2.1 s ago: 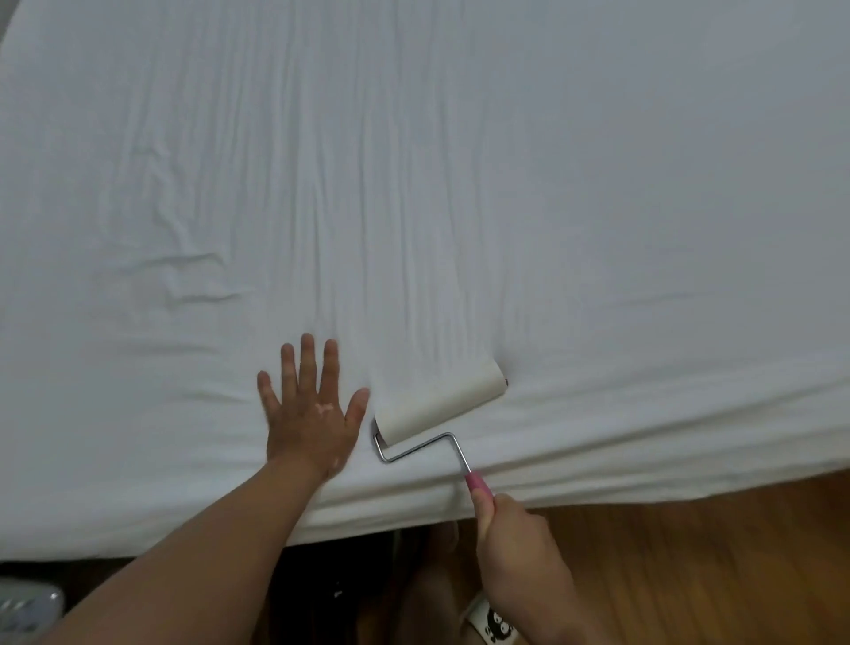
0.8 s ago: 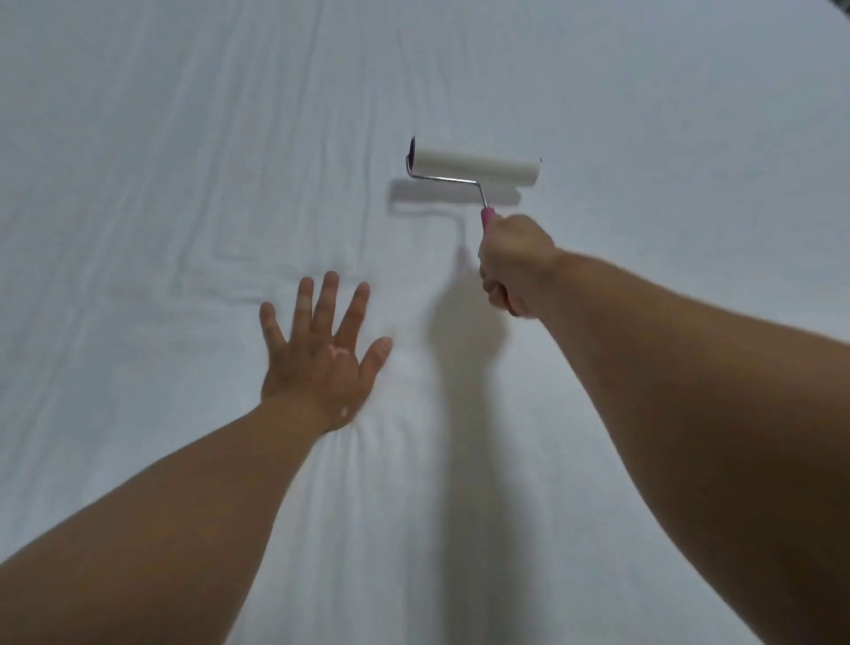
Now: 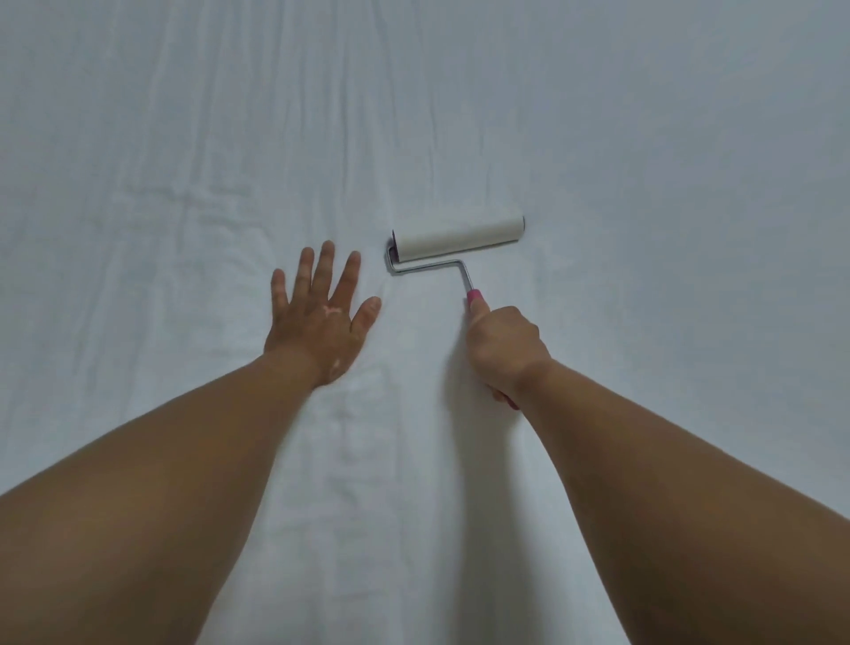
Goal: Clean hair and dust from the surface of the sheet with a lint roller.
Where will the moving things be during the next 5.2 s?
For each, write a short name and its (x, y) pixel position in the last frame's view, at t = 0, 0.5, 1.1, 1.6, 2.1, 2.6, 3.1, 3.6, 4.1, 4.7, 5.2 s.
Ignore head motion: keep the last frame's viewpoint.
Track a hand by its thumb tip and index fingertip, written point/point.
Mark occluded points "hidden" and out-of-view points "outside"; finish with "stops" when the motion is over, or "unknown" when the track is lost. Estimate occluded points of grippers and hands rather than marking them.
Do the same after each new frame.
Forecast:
lint roller with pink handle: (458, 235) (520, 467) outside outside (677, 237) (592, 103) (664, 271) (732, 418) (687, 340) (774, 564) (816, 638)
left hand: (369, 297)/(350, 252) (397, 503)/(372, 436) outside/(407, 618) outside/(483, 580) (510, 284)/(474, 240) (500, 295)/(469, 250) (512, 291)/(475, 245) (519, 334)/(484, 284) (539, 387)/(499, 330) (551, 488)/(510, 421) (564, 501)/(513, 437)
right hand: (479, 318)/(475, 306) (559, 579)/(555, 589) outside outside (731, 306)/(714, 284) (633, 154)/(622, 158) (723, 336)/(685, 332) (802, 520)/(754, 467) (741, 404)/(702, 388) outside/(807, 634) outside

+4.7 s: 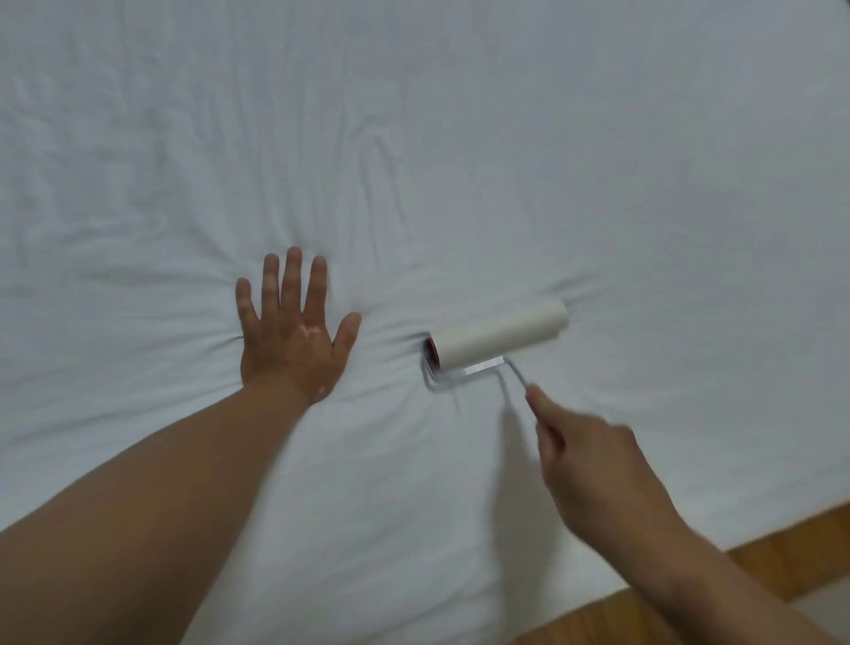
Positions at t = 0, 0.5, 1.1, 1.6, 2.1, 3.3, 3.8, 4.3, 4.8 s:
lint roller with pink handle: (498, 334) (515, 375) outside (636, 185) outside (577, 45) (649, 260) (661, 278) (759, 514)
left hand: (349, 313)/(312, 261) (354, 319)/(312, 273) (475, 488)/(431, 436) (447, 179)/(414, 136) (455, 117)/(421, 80) (457, 116)/(423, 78) (488, 185)/(447, 147) (516, 310)/(487, 262) (557, 416)/(520, 363)
right hand: (540, 419)/(519, 380) (552, 466)/(537, 418) outside (694, 258)/(681, 241) outside (616, 101)/(600, 108) (700, 338)/(676, 307) (703, 353)/(675, 347) (825, 621)/(789, 559)

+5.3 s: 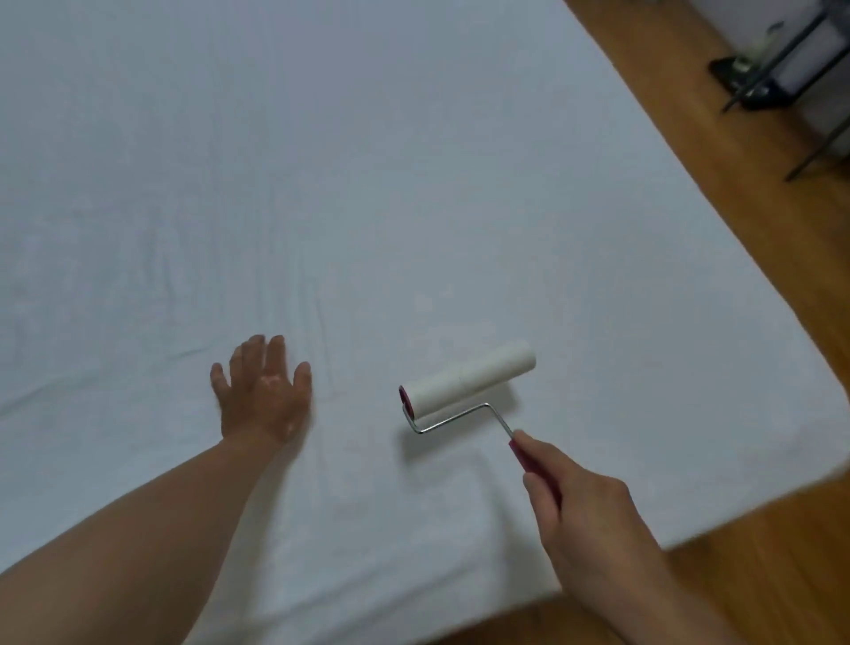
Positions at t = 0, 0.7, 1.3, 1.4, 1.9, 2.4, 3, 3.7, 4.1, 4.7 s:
lint roller with pink handle: (469, 379) (386, 55) (455, 197) (472, 228) (450, 195) (528, 348) (522, 354) (593, 525) (660, 576) (569, 207)
left hand: (300, 366)/(280, 346) (344, 211)/(322, 186) (345, 205)/(322, 182) (350, 214)/(324, 193) (386, 302)/(356, 271) (411, 381)/(378, 344) (426, 424)/(396, 383) (431, 426)/(399, 385) (434, 421)/(396, 388) (446, 196)/(420, 175)
right hand: (526, 476)/(506, 438) (414, 87)/(406, 93) (480, 234)/(474, 227) (501, 273)/(491, 259) (481, 234)/(470, 237) (569, 409)/(553, 397) (565, 421)/(546, 413) (638, 641)/(628, 569) outside/(713, 639) (599, 260)/(595, 225)

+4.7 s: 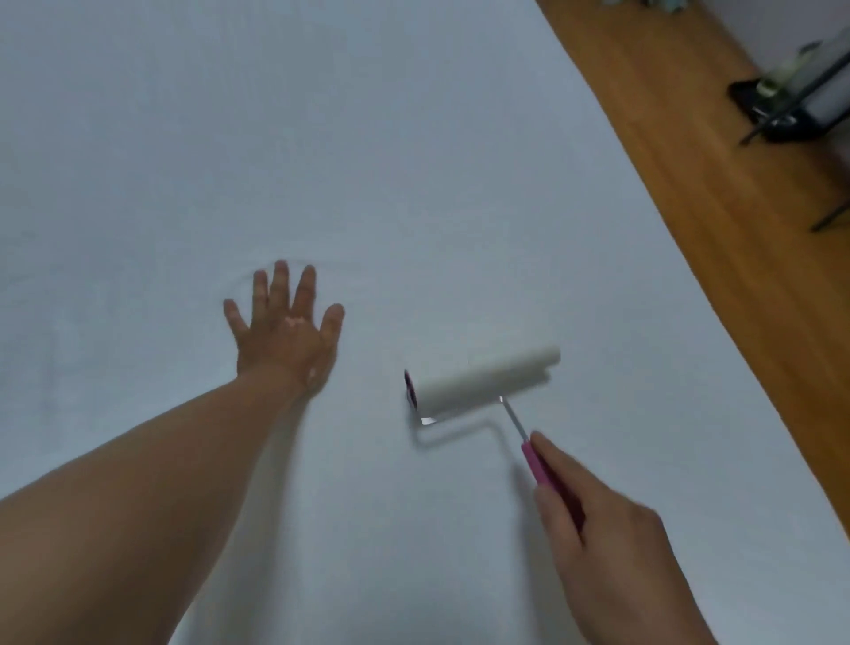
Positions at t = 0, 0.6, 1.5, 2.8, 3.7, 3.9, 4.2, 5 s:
lint roller with pink handle: (483, 376) (396, 104) (428, 199) (508, 437) outside outside (705, 420) (532, 126)
left hand: (332, 306)/(303, 268) (350, 271)/(323, 234) (349, 266)/(321, 229) (408, 453)/(375, 387) outside/(431, 608) (476, 617)/(445, 548) (450, 336)/(418, 291) (449, 230)/(420, 192)
right hand: (523, 477)/(517, 422) (432, 151)/(424, 152) (465, 259)/(450, 251) (541, 532)/(529, 522) outside outside (764, 562)/(743, 502) (570, 171)/(565, 184)

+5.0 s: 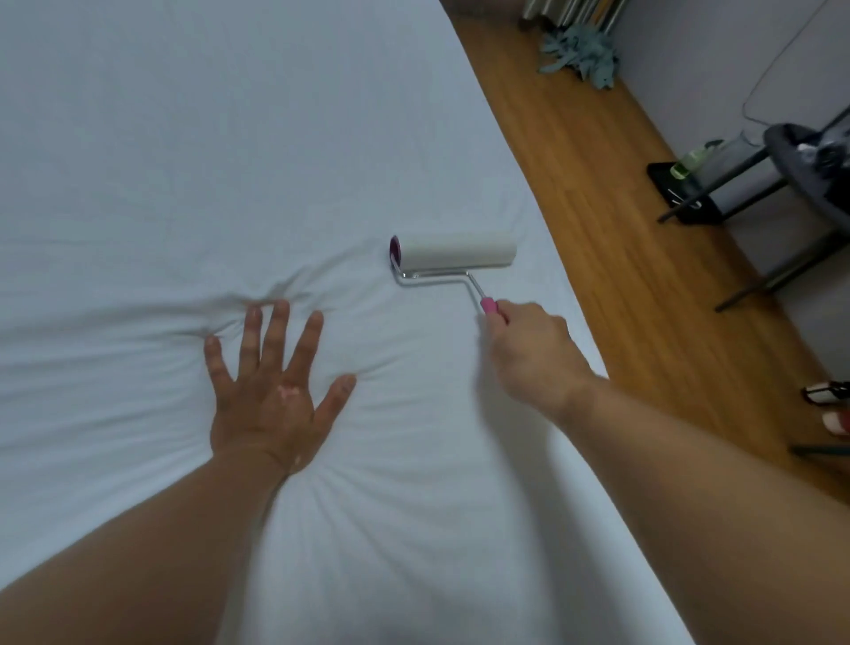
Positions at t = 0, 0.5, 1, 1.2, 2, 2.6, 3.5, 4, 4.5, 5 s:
lint roller with pink handle: (454, 250) outside (551, 509) (505, 394) outside outside outside (613, 327) (625, 452) (636, 566)
left hand: (341, 374)/(307, 314) (355, 382)/(308, 323) (404, 465)/(371, 400) (401, 463)/(371, 400) outside outside (521, 640)/(473, 540) (523, 395)/(481, 333) (506, 398)/(465, 342) (584, 517)/(520, 465)
right hand: (498, 316)/(492, 323) outside (603, 608)/(582, 602) (540, 467)/(531, 477) outside outside outside (647, 373)/(660, 415) unknown

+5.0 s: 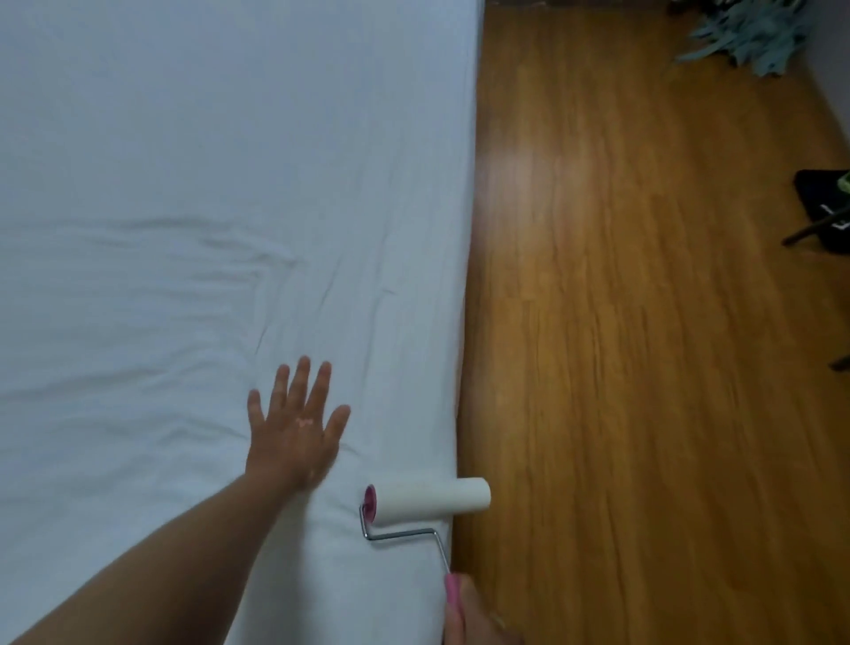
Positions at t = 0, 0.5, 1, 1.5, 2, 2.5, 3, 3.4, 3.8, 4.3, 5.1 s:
lint roller with pink handle: (429, 499) outside outside outside outside outside outside outside outside outside outside
left hand: (336, 408)/(319, 365) outside/(338, 626) (591, 643)/outside (624, 252)/(626, 282) outside outside outside outside outside outside outside
right hand: (458, 572)/(465, 529) outside outside outside outside outside outside outside outside outside outside

